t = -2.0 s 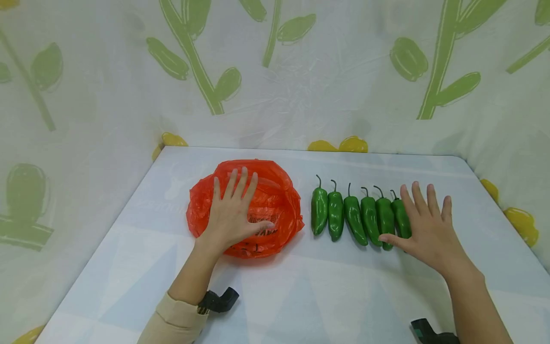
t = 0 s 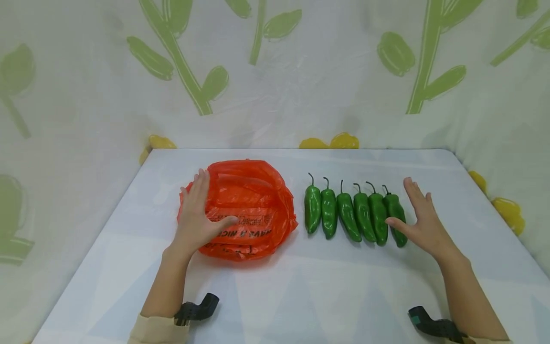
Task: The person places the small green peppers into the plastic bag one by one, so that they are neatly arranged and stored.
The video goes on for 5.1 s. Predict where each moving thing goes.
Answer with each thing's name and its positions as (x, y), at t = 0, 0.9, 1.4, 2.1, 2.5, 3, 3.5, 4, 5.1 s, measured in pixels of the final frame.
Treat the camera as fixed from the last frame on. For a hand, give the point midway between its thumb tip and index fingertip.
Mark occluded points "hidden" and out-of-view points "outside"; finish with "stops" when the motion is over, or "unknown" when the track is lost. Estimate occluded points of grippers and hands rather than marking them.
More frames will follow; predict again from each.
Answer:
small green pepper: (396, 217) (396, 217) (396, 217) (396, 214) (398, 210) (399, 208) (403, 205) (398, 198) (352, 190)
left hand: (220, 195) (199, 200) (195, 203) (193, 207) (192, 210) (193, 212) stops
right hand: (393, 199) (394, 204) (394, 205) (392, 207) (396, 206) (395, 207) (400, 203) (394, 197) (350, 190)

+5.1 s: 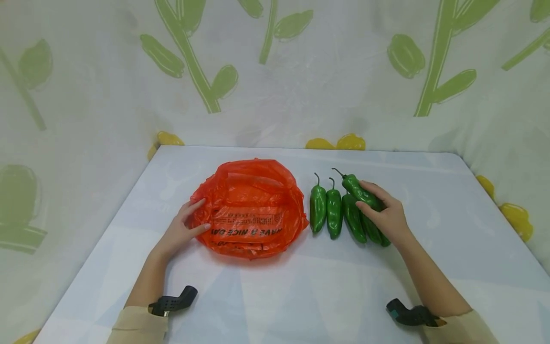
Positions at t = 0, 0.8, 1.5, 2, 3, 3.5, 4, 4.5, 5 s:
small green pepper: (361, 194) (324, 183) (288, 185) (262, 186) (255, 189) stops
right hand: (358, 192) (321, 183) (283, 186) (257, 188) (252, 189) (251, 186) (250, 187) (245, 193) (250, 197)

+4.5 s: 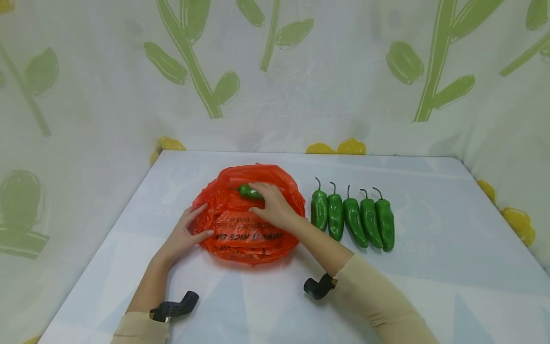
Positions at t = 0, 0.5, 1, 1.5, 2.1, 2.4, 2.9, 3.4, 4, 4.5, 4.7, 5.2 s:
right hand: (246, 197) (251, 201) (270, 196) (289, 186) (311, 184) (323, 186) (346, 191) (367, 194) (380, 199) (381, 205) (381, 206) (387, 206)

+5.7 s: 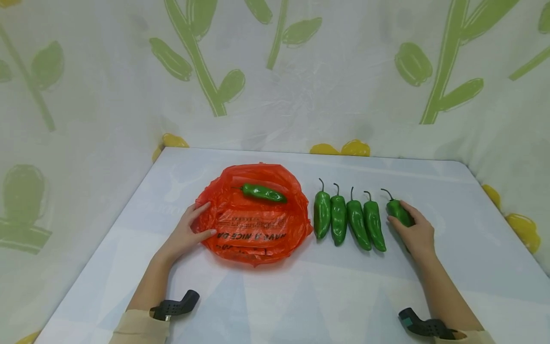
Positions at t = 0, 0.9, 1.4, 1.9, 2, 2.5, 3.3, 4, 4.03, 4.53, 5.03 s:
small green pepper: (401, 216) (400, 214) (399, 210) (393, 206) (392, 205) (382, 204) (360, 196) (338, 191) (336, 191) (314, 190) (289, 195)
right hand: (397, 208) (396, 209) (394, 205) (388, 202) (387, 202) (377, 202) (354, 194) (330, 189) (329, 188) (307, 190) (280, 196)

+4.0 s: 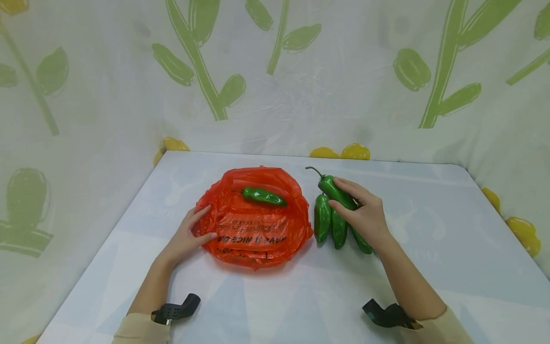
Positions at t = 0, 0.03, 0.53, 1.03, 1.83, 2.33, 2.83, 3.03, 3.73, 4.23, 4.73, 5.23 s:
small green pepper: (338, 194) (336, 194) (314, 193) (289, 198) (259, 207) stops
right hand: (331, 192) (329, 191) (307, 193) (281, 199) (249, 207) (252, 210) (248, 211) (248, 210) (250, 208) (255, 210) (263, 212) (276, 213)

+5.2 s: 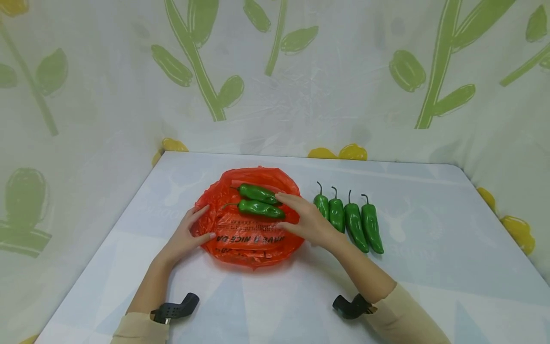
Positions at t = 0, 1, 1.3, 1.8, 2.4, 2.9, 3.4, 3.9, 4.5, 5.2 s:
small green pepper: (371, 228) (371, 228) (371, 228) (371, 228) (371, 228) (371, 228) (371, 228) (371, 228) (376, 222) (376, 218)
right hand: (274, 212) (309, 207) (321, 205) (342, 202) (364, 201) (373, 202) (373, 206) (369, 210) (372, 210) (376, 207)

